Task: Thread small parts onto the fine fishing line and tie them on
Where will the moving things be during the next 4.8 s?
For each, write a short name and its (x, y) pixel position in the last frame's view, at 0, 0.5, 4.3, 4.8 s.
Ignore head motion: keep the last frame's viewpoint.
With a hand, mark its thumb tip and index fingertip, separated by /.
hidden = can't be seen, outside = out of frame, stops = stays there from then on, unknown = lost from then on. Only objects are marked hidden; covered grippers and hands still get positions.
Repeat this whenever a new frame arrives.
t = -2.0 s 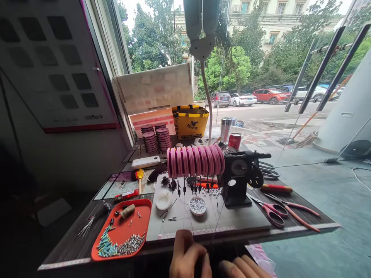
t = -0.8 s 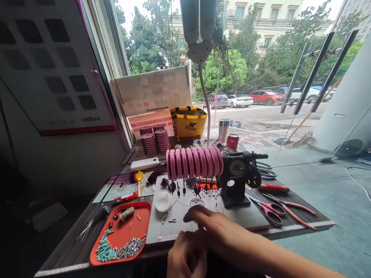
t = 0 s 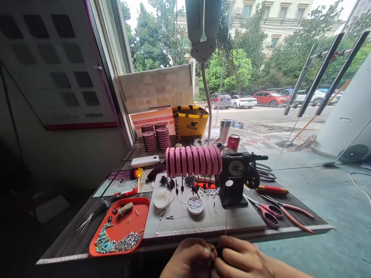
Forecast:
fine clear fishing line: (213, 242) (218, 244) (220, 246) (221, 248)
left hand: (211, 255)/(209, 254) (218, 254)/(214, 253) (215, 257)/(215, 259) unknown
right hand: (228, 276)/(212, 274) (236, 272)/(217, 268) (232, 267)/(221, 267) outside

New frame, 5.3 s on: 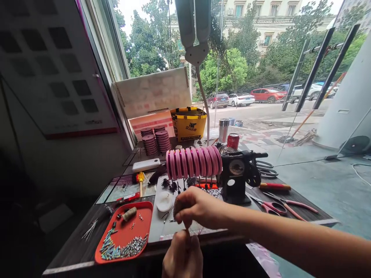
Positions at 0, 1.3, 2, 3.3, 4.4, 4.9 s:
fine clear fishing line: (187, 227) (208, 240) (205, 239) stops
right hand: (177, 224)/(179, 222) outside (210, 258)/(209, 267) (205, 273)/(205, 276) (214, 277)/(209, 276) (202, 273)/outside

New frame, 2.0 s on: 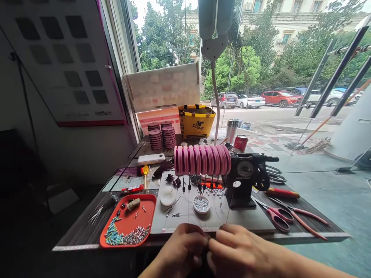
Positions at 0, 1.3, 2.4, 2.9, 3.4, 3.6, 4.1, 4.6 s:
fine clear fishing line: (208, 235) (206, 234) (207, 236) (205, 235) (192, 225) (203, 235) (203, 235) (193, 221)
left hand: (206, 244)/(205, 241) (206, 246)/(204, 244) (202, 246)/(202, 241) (211, 249)/(207, 252) (197, 240)/(211, 245) (202, 250)/(200, 247) (210, 247)/(205, 248) (205, 250)/(209, 254)
right hand: (213, 254)/(211, 262) (209, 268)/(206, 270) (218, 272)/(210, 270) (205, 267)/(210, 277) (193, 224)/(200, 228) (206, 261)/(206, 266) (201, 259)/(206, 274) (196, 231)/(201, 234)

